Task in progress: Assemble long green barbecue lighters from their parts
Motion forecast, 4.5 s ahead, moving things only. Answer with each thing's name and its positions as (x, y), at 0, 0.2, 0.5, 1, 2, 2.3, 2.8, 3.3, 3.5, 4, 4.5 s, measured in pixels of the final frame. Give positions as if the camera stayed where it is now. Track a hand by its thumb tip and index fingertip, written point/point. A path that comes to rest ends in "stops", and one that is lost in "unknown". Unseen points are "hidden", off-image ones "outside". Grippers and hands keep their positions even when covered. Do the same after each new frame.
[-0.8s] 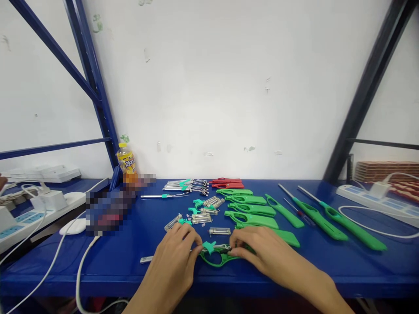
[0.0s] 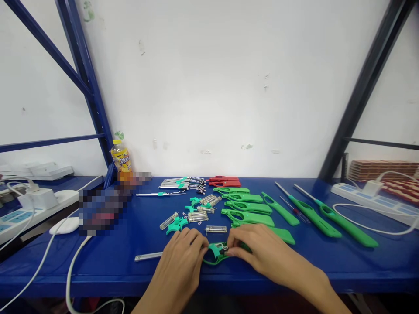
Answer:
left hand: (200, 243)/(207, 252) (199, 242)/(207, 250) (193, 246)/(209, 248) (210, 252)/(214, 252) (208, 252)/(213, 254) (208, 250)/(213, 252) (210, 256)/(214, 248) (203, 250)/(216, 244) (199, 248)/(218, 243) (199, 241)/(212, 246) (201, 241)/(217, 244)
right hand: (226, 250)/(231, 255) (226, 250)/(231, 254) (225, 251)/(232, 255) (226, 251)/(233, 254) (231, 249)/(236, 254) (231, 248)/(236, 255) (231, 249)/(236, 259) (234, 244)/(237, 254) (234, 244)/(237, 254) (232, 242)/(234, 255) (229, 245)/(232, 253)

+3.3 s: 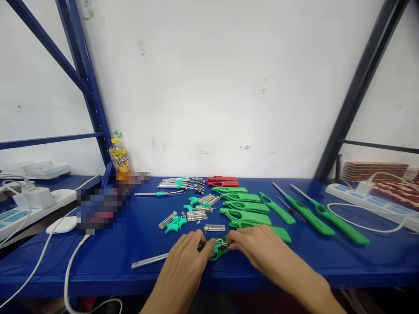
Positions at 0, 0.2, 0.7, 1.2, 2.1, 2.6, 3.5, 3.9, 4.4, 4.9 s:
left hand: (202, 249)/(215, 243) (198, 247)/(217, 243) (198, 240)/(211, 245) (200, 240)/(216, 243) (200, 240)/(216, 244) (201, 240)/(216, 245) (183, 243)/(192, 242) (182, 244)/(195, 248) (190, 245)/(196, 251) (191, 241)/(193, 252)
right hand: (233, 243)/(235, 253) (233, 242)/(235, 253) (230, 240)/(232, 253) (228, 244)/(230, 251) (225, 243)/(227, 251) (224, 245)/(227, 252) (225, 248)/(223, 240) (226, 255)/(220, 243) stops

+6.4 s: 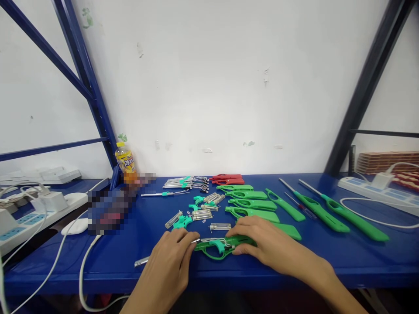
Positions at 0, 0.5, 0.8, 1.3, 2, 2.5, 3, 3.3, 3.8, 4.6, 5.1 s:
metal nozzle tube with wired igniter: (166, 251) (165, 252) (167, 252) (167, 251) (170, 249) (170, 248) (172, 249) (173, 244) (171, 248) (174, 244) (177, 240)
left hand: (190, 241)/(202, 238) (199, 243)/(205, 240) (200, 241)/(204, 239) (200, 244)/(207, 237) (202, 242)/(206, 246) (200, 243)/(206, 237) (201, 242)/(206, 245) (200, 242)/(206, 244) (194, 241)/(207, 241) (195, 239)/(205, 246) (194, 236)/(202, 247)
right hand: (231, 251)/(226, 240) (231, 252)/(226, 241) (232, 252)/(226, 241) (231, 251)/(226, 240) (232, 251)/(226, 240) (232, 251)/(226, 240) (224, 253)/(216, 242) (222, 252)/(213, 240) (219, 251)/(209, 242) (222, 248)/(213, 239) (223, 244)/(212, 239)

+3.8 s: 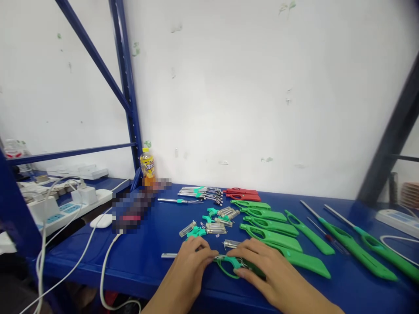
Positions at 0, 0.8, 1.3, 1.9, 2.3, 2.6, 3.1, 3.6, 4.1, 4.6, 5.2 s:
metal nozzle tube with wired igniter: (188, 257) (191, 254) (192, 250) (193, 249) (197, 247) (196, 248) (196, 247) (196, 248) (196, 247) (200, 248) (200, 248)
left hand: (208, 254)/(221, 257) (210, 251)/(219, 262) (209, 248)/(216, 262) (209, 248)/(218, 260) (212, 249)/(221, 261) (213, 249)/(221, 261) (213, 249)/(221, 260) (213, 251)/(221, 259) (214, 254)/(223, 250) (212, 248)/(219, 232) (232, 239)/(234, 240)
right hand: (235, 271)/(224, 258) (238, 267)/(228, 255) (239, 263)/(227, 255) (241, 265)/(224, 255) (243, 264)/(225, 253) (242, 265)/(230, 256) (242, 264)/(229, 252) (240, 265)/(232, 262) (237, 258)/(229, 249) (329, 220)/(322, 214) (311, 212)/(302, 210)

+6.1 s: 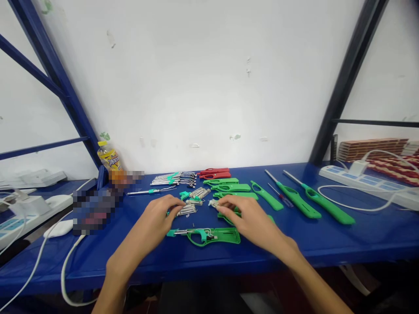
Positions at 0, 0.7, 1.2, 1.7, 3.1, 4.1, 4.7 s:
clear plastic gas tank: (217, 204) (223, 198) (219, 204) (215, 207) (217, 210) (218, 196) (236, 190)
left hand: (185, 206)/(189, 209) (186, 214)/(189, 215) (184, 215)/(189, 220) (197, 207)/(202, 209) (212, 209)/(197, 213) (172, 200)/(177, 200) (163, 210)/(168, 211)
right hand: (218, 207)/(216, 211) (227, 202)/(223, 203) (222, 204)/(217, 205) (218, 210)/(215, 208) (225, 206)/(212, 205) (223, 202)/(216, 196) (231, 194)/(231, 193)

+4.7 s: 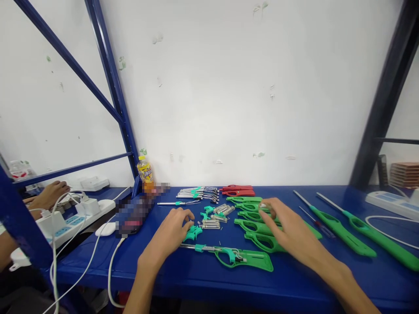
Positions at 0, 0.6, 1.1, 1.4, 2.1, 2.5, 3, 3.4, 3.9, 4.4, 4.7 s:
clear plastic gas tank: (265, 208) hidden hidden hidden (314, 200) (305, 205) (273, 223) (248, 247) (247, 255) stops
left hand: (192, 220)/(195, 221) (184, 221)/(189, 219) (193, 225)/(190, 223) (193, 225)/(191, 220) (186, 221)/(192, 221) (183, 214)/(187, 210) (221, 245)/(229, 242) (215, 241)/(222, 249) (223, 245)/(231, 250) (218, 244)/(226, 255) (218, 244)/(227, 253)
right hand: (261, 211)/(259, 210) (284, 198)/(289, 210) (282, 201)/(287, 211) (281, 201)/(287, 211) (297, 201)/(315, 210) (296, 212)/(306, 217) (266, 230)/(275, 234) (248, 250)/(249, 257) (257, 250)/(252, 261) (258, 249)/(251, 259) (253, 245)/(247, 256)

